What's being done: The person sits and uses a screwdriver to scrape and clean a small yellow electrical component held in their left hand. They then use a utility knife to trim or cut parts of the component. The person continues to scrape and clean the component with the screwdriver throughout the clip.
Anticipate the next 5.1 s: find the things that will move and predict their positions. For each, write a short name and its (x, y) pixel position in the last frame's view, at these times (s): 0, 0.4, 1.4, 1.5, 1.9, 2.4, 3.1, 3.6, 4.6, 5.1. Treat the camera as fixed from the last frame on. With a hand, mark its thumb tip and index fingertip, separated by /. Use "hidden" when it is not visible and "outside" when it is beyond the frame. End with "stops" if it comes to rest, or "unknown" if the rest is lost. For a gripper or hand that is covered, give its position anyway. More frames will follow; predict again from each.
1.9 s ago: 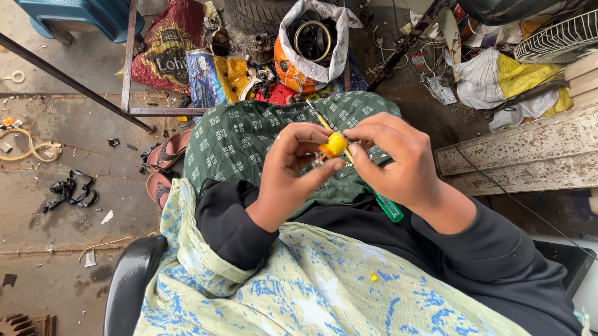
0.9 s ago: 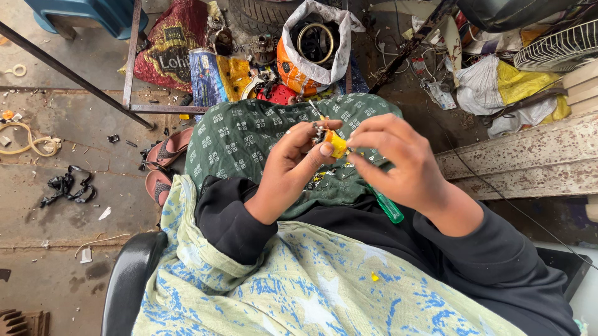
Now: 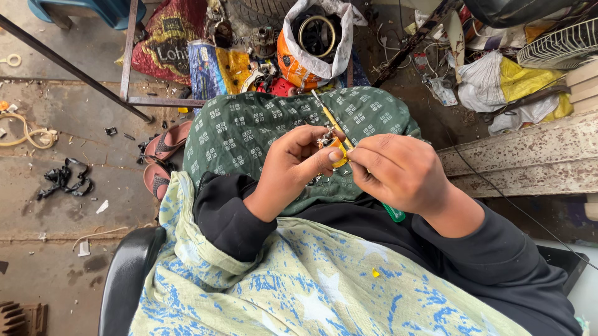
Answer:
small yellow electrical component: (336, 153) (340, 159) (347, 153) (348, 151) (336, 143) (348, 148) (276, 120) hidden (393, 147) (367, 158)
left hand: (335, 153)/(339, 136) (338, 160)/(339, 142) (344, 171)/(345, 146) (346, 172)/(344, 145) (334, 164)/(332, 140) (341, 171)/(346, 149) (282, 135)/(265, 110) (24, 140)/outside (392, 161)/(394, 128) (367, 170)/(377, 150)
right hand: (352, 160)/(355, 152) (354, 158)/(356, 150) (360, 142)/(354, 135) (361, 139)/(356, 134) (359, 148)/(355, 138) (358, 144)/(361, 139) (342, 156)/(338, 145) (362, 146)/(352, 133) (396, 165)/(410, 148) (371, 152)/(360, 143)

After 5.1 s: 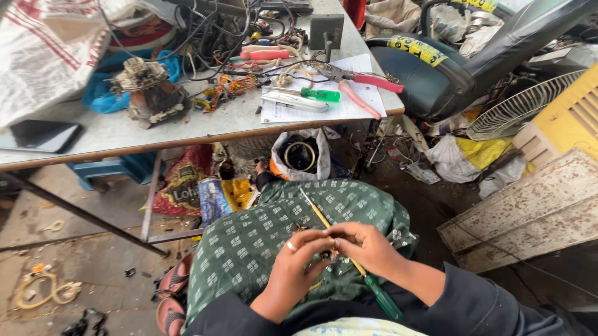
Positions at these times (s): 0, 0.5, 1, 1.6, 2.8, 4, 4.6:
small yellow electrical component: (331, 250) (325, 264) (325, 268) (315, 258) (320, 266) (310, 263) (311, 260)
left hand: (330, 261)/(331, 243) (322, 275)/(324, 252) (320, 275)/(323, 257) (324, 272)/(316, 249) (325, 279)/(319, 256) (320, 275)/(313, 257) (321, 272)/(313, 256)
right hand: (337, 243)/(327, 237) (333, 256)/(320, 250) (332, 262)/(326, 260) (333, 260)/(323, 253) (331, 268)/(321, 264) (325, 274)/(322, 262) (329, 271)/(328, 262)

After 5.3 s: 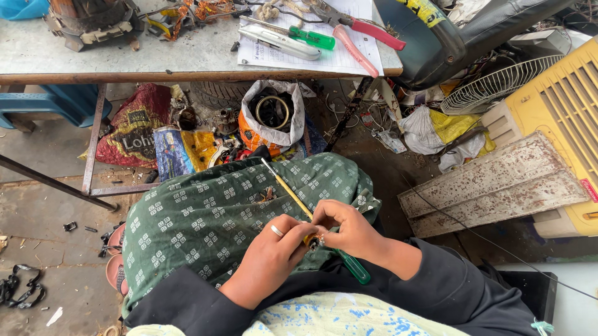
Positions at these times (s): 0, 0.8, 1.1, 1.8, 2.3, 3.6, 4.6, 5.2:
small yellow electrical component: (312, 240) (304, 220) (301, 219) (300, 219) (298, 218) (310, 220) (309, 220) (304, 220)
left hand: (309, 247)/(315, 229) (307, 234)/(305, 212) (302, 232)/(299, 210) (307, 230)/(308, 210) (303, 229)/(300, 203) (315, 239)/(311, 208) (310, 228)/(310, 209) (313, 232)/(309, 208)
right hand: (317, 232)/(315, 228) (324, 219)/(319, 218) (311, 229)/(310, 216) (317, 230)/(321, 228) (316, 230)/(313, 219) (345, 201)/(331, 197) (321, 223)/(325, 217) (319, 223)/(319, 217)

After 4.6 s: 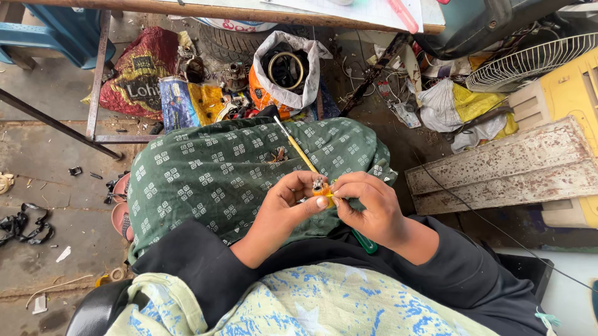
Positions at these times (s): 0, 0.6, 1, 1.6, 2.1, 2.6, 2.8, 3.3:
small yellow electrical component: (322, 192) (316, 192) (323, 191) (348, 168) (319, 177) (323, 185) (324, 185) (306, 173)
left hand: (322, 201)/(323, 181) (325, 205)/(321, 180) (324, 202)/(328, 179) (319, 191)/(321, 162) (317, 189)/(322, 166) (325, 199)/(326, 177) (325, 197)/(325, 175) (307, 179)/(310, 162)
right hand: (335, 197)/(340, 191) (332, 197)/(333, 190) (339, 191)/(337, 188) (365, 166)/(366, 163) (338, 187)/(331, 173) (337, 188)/(339, 181) (337, 190)/(342, 185) (336, 195)/(323, 184)

